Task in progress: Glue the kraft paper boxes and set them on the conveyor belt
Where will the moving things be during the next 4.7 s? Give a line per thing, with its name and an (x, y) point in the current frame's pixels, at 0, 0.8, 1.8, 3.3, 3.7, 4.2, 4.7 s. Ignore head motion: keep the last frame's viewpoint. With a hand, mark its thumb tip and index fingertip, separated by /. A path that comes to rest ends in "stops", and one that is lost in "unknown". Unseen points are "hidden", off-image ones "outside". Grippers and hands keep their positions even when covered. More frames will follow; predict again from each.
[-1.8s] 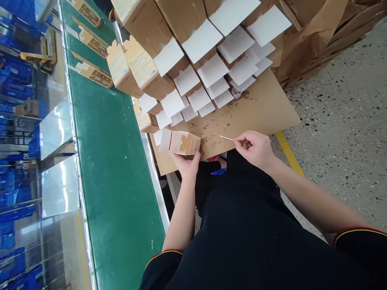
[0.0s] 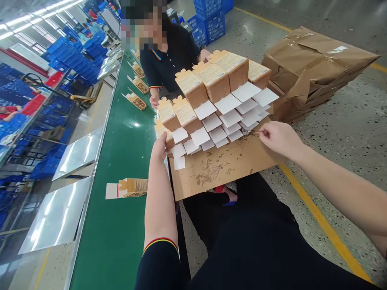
thin glue swab: (254, 132) (231, 163) (237, 173) (254, 128) (235, 150) (213, 176) (216, 180)
kraft paper box: (165, 135) (189, 167) (201, 168) (137, 158) stops
kraft paper box: hidden (172, 145) (172, 145) (174, 145) (166, 174) (182, 173) (186, 174)
left hand: (167, 130)/(168, 132) (199, 168)/(183, 161) (213, 172)/(193, 169) (171, 142)/(168, 144) (169, 175)/(165, 168) (191, 172)/(175, 168) (200, 173)/(178, 174)
right hand: (261, 134)/(263, 137) (240, 163)/(240, 167) (244, 176)/(245, 181) (260, 130)/(259, 134) (256, 130)/(257, 135) (218, 177)/(219, 183) (223, 182)/(224, 188)

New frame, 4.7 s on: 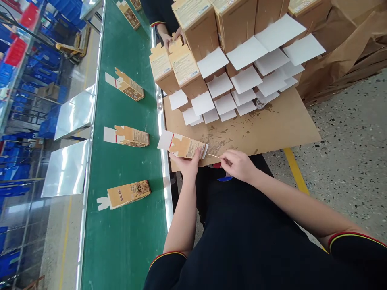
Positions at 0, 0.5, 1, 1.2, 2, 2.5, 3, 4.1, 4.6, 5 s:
thin glue swab: (215, 156) (225, 158) (232, 147) (232, 144) (267, 115) (239, 134) (216, 150) (231, 157) (240, 144) (257, 134)
kraft paper box: (183, 147) (189, 147) (132, 205) (131, 202) (121, 135) stops
kraft paper box: (164, 70) (164, 70) (164, 70) (164, 70) (165, 72) (157, 131) (181, 143) (194, 143) (125, 188) (121, 134)
left hand: (199, 147)/(176, 146) (204, 149)/(180, 148) (151, 190)/(129, 207) (149, 194)/(124, 214) (167, 73)/(166, 84) (172, 140)/(166, 127) (195, 147)/(180, 140) (207, 149)/(186, 145) (150, 181)/(124, 191) (128, 162)/(122, 165)
right hand: (222, 159)/(223, 165) (234, 160)/(235, 167) (239, 149)/(240, 153) (239, 146)/(240, 149) (274, 121)/(273, 124) (265, 108)/(264, 112) (225, 152)/(224, 157) (240, 160)/(239, 165) (246, 146)/(248, 151) (262, 138)/(263, 142)

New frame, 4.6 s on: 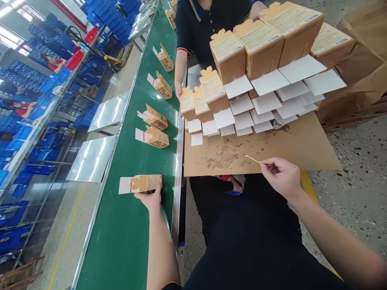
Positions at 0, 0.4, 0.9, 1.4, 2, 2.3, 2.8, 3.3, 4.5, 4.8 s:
thin glue swab: (253, 160) (272, 152) (287, 132) (256, 149) (229, 164) (229, 169) (246, 173) (251, 163) (287, 127) (264, 142)
kraft paper box: (143, 184) (161, 106) stops
kraft paper box: (188, 105) (188, 105) (186, 103) (188, 147) (202, 152) (206, 153) (212, 154) (140, 175) (143, 155) (143, 155)
kraft paper box: hidden hidden hidden hidden hidden (185, 106) (185, 106) (185, 106) (165, 133) (192, 160)
left hand: (161, 181)/(137, 187) (148, 160)/(142, 162) (185, 106)/(182, 107) (192, 153)/(185, 141) (209, 158)/(194, 148) (217, 160)/(196, 152) (223, 162)/(208, 153) (160, 172)/(141, 175) (165, 133)/(165, 127) (193, 162)/(185, 148)
right hand: (260, 163)/(260, 167) (276, 156)/(277, 161) (292, 139)/(293, 144) (275, 124)/(290, 131) (233, 169)/(233, 174) (237, 174)/(237, 181) (254, 179)/(254, 186) (258, 168)/(257, 172) (291, 129)/(297, 136) (272, 125)/(287, 129)

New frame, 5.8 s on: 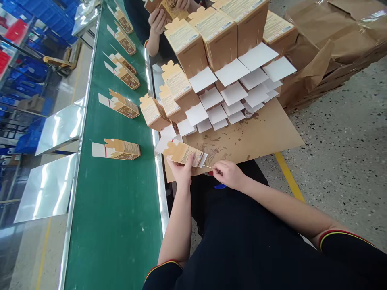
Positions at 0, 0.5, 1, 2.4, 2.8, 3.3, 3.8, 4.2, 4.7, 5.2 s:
thin glue swab: (209, 167) (223, 166) (240, 154) (244, 149) (209, 160) (212, 164) (226, 158) (235, 155) (244, 147) (260, 146)
kraft paper box: (184, 154) (190, 155) (118, 190) (112, 87) stops
kraft paper box: (154, 114) (154, 114) (154, 114) (152, 161) (173, 157) (178, 157) (186, 158) (122, 189) (113, 137) (113, 137)
left hand: (194, 153)/(175, 149) (203, 156)/(183, 156) (140, 177)/(115, 189) (162, 159)/(155, 152) (186, 156)/(170, 151) (195, 159)/(173, 156) (200, 161)/(179, 160) (156, 175)/(129, 186) (126, 186)/(105, 198) (136, 128)/(140, 130)
right hand: (216, 168)/(216, 174) (231, 169)/(232, 175) (246, 157)/(247, 162) (251, 153)/(250, 156) (215, 163)/(217, 167) (219, 168)/(221, 172) (234, 162)/(233, 166) (241, 158)/(241, 162) (247, 151)/(249, 154) (263, 150)/(265, 153)

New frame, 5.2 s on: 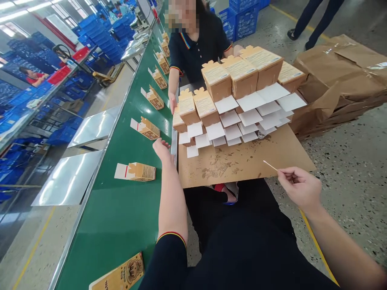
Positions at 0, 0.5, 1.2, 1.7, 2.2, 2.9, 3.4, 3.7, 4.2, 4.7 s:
thin glue swab: (271, 166) (269, 135) (245, 157) (224, 173) (235, 175) (245, 173) (259, 170) (259, 162) (263, 150) (266, 138)
kraft paper box: (179, 119) (176, 119) (195, 159) (199, 159) (208, 162) (146, 167) (159, 120) stops
kraft paper box: hidden hidden hidden hidden hidden hidden (179, 119) (179, 119) (164, 136) (193, 162)
left hand: (159, 135)/(161, 137) (174, 121)/(175, 126) (205, 166)/(192, 157) (208, 166)/(192, 159) (216, 172)/(196, 166) (160, 167)/(140, 170) (158, 161)/(142, 161) (170, 112)/(169, 118) (167, 141)/(166, 141) (203, 170)/(192, 160)
right hand: (275, 170)/(276, 174) (274, 137)/(276, 141) (253, 162)/(252, 165) (229, 177)/(231, 182) (242, 181)/(242, 185) (252, 177)/(252, 181) (264, 174)/(265, 178) (266, 167)/(266, 170) (271, 137)/(273, 140) (268, 143)/(269, 148)

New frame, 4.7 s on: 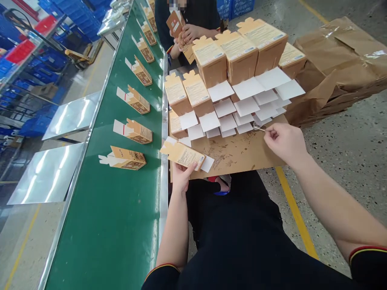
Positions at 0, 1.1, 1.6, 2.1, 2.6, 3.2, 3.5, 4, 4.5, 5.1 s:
thin glue swab: (260, 129) (223, 170) (236, 167) (242, 161) (244, 151) (245, 144) (245, 142) (219, 165) (224, 169) (235, 165)
kraft paper box: (184, 155) (197, 158) (188, 165) (117, 178) (119, 163) stops
kraft paper box: (177, 124) (177, 124) (177, 124) (177, 124) (176, 125) (188, 159) (187, 155) (189, 154) (198, 158) (140, 171)
left hand: (196, 163)/(184, 152) (208, 166)/(187, 160) (195, 170)/(178, 165) (138, 180)/(109, 191) (179, 119)/(175, 121) (192, 166)/(186, 156) (195, 160)/(183, 154) (200, 160)/(182, 156) (211, 165)/(191, 158) (163, 169)/(136, 169)
right hand: (262, 134)/(262, 139) (231, 175)/(231, 181) (244, 172)/(243, 176) (248, 165)/(249, 169) (250, 155)/(250, 159) (255, 126)/(265, 131) (252, 147)/(250, 150) (225, 169)/(226, 174) (233, 174)/(232, 179) (242, 169)/(241, 174)

